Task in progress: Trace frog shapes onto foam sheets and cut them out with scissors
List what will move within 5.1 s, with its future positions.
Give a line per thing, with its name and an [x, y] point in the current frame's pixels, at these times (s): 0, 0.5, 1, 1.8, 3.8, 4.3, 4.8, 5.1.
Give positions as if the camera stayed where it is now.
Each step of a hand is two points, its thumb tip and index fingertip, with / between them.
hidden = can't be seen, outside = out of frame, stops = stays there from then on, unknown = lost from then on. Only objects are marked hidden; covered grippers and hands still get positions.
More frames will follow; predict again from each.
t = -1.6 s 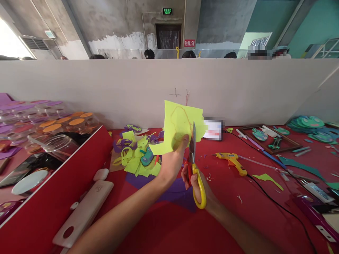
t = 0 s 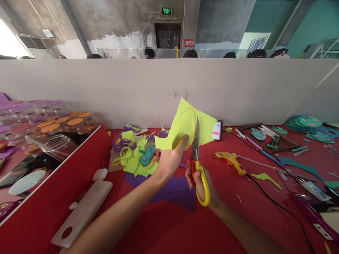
yellow and red handled scissors: [198, 165] [198, 164] [201, 162] [203, 160] [205, 160] [202, 161] [199, 162] [198, 163]
lime green foam piece with traced outline: [185, 126] [185, 125] [190, 128] [190, 129] [186, 128] [180, 123] [174, 117] [170, 116]
left hand: [187, 135]/[188, 129] [186, 135]/[186, 128] [191, 139]/[191, 139] [188, 138]/[190, 133] [184, 131]/[183, 135] [180, 126]/[179, 127] [171, 118]/[169, 117] [166, 115]/[164, 113]
right hand: [197, 171]/[188, 173] [196, 170]/[189, 173] [200, 168]/[193, 173] [204, 166]/[193, 167] [205, 166]/[196, 168] unknown

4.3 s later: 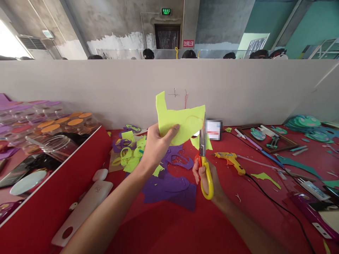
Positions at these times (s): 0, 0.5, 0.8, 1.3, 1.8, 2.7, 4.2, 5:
yellow and red handled scissors: [202, 161] [199, 162] [198, 163] [194, 165] [192, 167] [192, 167] [193, 165] [196, 165]
lime green foam piece with traced outline: [180, 123] [173, 117] [169, 116] [163, 115] [158, 114] [162, 116] [173, 121] [178, 119]
left hand: [179, 126]/[179, 128] [171, 119]/[169, 117] [166, 115]/[164, 113] [159, 112]/[155, 116] [152, 109]/[146, 117] [175, 123]/[174, 124] [183, 132]/[184, 134] [186, 134]/[185, 135]

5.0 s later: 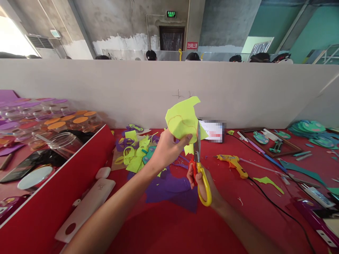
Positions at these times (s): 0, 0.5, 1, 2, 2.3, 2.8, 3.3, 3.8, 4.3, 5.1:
yellow and red handled scissors: [199, 167] [198, 166] [197, 167] [195, 168] [194, 168] [193, 168] [193, 169] [192, 170] [194, 169] [196, 168]
lime green foam piece with traced outline: [183, 120] [181, 118] [181, 118] [182, 116] [181, 116] [182, 116] [180, 115] [182, 116] [186, 119] [193, 127]
left hand: [190, 135]/[189, 136] [187, 131]/[186, 141] [185, 129]/[181, 138] [180, 126]/[175, 134] [179, 125]/[175, 133] [177, 124]/[169, 132] [176, 123]/[172, 128] [179, 125]/[172, 131] [183, 128]/[177, 133] [189, 134]/[181, 141]
right hand: [198, 173]/[190, 175] [196, 173]/[190, 176] [193, 173]/[191, 178] [189, 174]/[193, 180] [189, 174]/[193, 179] [188, 172]/[194, 179] [189, 177]/[190, 179] [192, 177]/[188, 179] stops

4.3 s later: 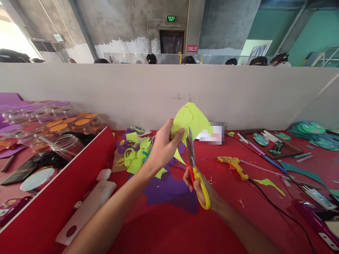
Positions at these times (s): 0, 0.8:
lime green foam piece with traced outline: [186, 121] [194, 130]
left hand: [183, 130]/[177, 135] [189, 136]/[182, 143]

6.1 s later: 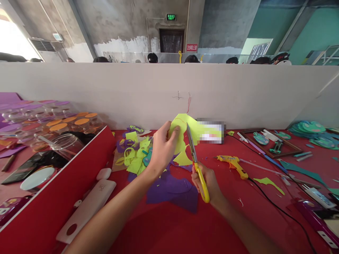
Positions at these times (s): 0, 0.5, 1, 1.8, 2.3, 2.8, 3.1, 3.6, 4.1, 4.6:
lime green foam piece with traced outline: [181, 127] [187, 131] [186, 132] [181, 130] [181, 130] [183, 134] [182, 132] [180, 131] [179, 132] [177, 132]
left hand: [179, 128]/[169, 138] [186, 132]/[174, 140] [186, 133]/[172, 140] [183, 130]/[172, 137] [182, 130]/[173, 138] [185, 134]/[177, 142] [183, 132]/[179, 138] [179, 129]/[179, 132] [177, 129]/[178, 132] [177, 129]/[176, 128]

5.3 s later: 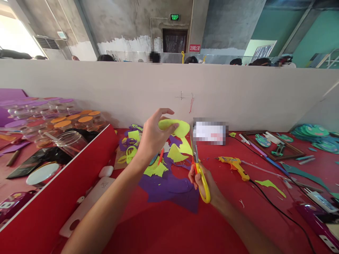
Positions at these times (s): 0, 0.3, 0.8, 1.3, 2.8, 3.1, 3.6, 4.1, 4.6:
yellow and red handled scissors: [198, 166] [198, 166] [200, 166] [198, 167] [197, 168] [197, 168] [199, 166] [210, 167] [210, 166]
lime green foam piece with traced outline: [177, 128] [181, 131] [180, 133] [179, 128] [180, 131] [180, 131] [182, 133] [197, 154] [196, 151]
lime green foam offcut strip: [181, 150] [175, 163] stops
left hand: [176, 125]/[174, 115] [180, 128]/[178, 119] [177, 132]/[182, 119] [184, 129]/[180, 119] [183, 127]/[175, 134] [182, 126]/[176, 133] [185, 130]/[175, 138] [202, 160]/[186, 157] [200, 152]/[199, 153]

